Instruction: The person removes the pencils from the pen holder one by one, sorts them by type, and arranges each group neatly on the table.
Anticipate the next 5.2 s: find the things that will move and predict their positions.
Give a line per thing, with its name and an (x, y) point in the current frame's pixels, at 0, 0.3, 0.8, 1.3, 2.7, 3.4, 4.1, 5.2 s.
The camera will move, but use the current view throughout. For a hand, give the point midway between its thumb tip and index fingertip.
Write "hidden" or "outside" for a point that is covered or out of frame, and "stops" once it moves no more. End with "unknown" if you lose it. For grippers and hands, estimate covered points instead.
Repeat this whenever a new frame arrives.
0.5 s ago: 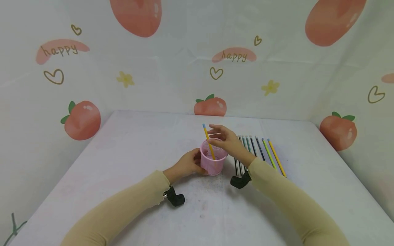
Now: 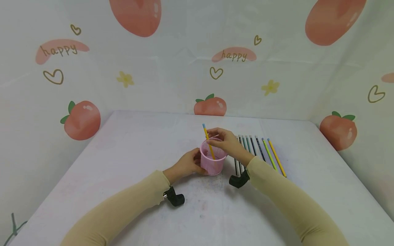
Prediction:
yellow pencil with blue eraser: (210, 145) (209, 145) (211, 143) (216, 136) (270, 123) (277, 137) (285, 147) (283, 156)
right hand: (205, 138) (206, 139) (207, 137) (213, 128) (274, 108) (276, 121) (281, 134) (278, 147)

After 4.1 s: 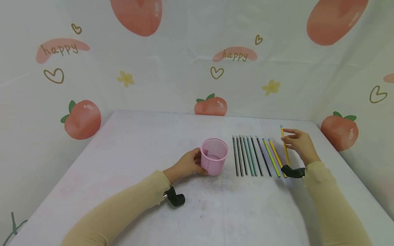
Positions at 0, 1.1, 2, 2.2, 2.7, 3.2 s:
yellow pencil with blue eraser: (286, 148) (283, 156) stops
right hand: (282, 134) (279, 147) stops

